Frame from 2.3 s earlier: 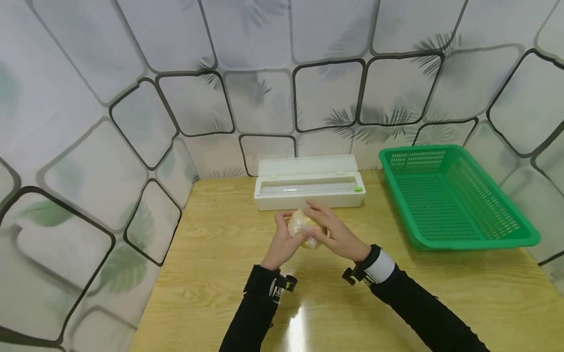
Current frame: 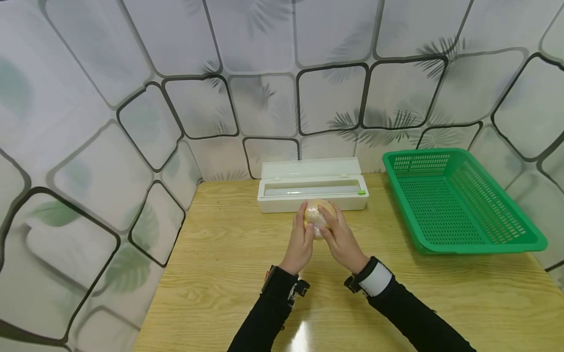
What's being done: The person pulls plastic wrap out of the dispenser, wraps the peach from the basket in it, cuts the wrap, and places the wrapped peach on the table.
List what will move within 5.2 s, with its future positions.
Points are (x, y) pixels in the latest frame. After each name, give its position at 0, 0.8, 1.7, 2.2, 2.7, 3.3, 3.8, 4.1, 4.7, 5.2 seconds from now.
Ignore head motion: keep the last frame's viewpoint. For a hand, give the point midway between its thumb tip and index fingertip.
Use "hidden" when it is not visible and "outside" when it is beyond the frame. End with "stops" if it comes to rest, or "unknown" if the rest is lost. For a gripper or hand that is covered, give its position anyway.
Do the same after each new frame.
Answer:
yellow and pink peach in plastic wrap: (319, 218) (319, 218) (321, 214) (320, 214) (321, 221) (322, 230) (320, 233) (321, 234) (320, 237) (313, 228)
left hand: (310, 211) (315, 213) (315, 216) (312, 218) (310, 216) (315, 218) (310, 220) (319, 224) (321, 235) (309, 221)
right hand: (318, 215) (327, 214) (328, 213) (327, 219) (333, 212) (327, 212) (327, 217) (324, 219) stops

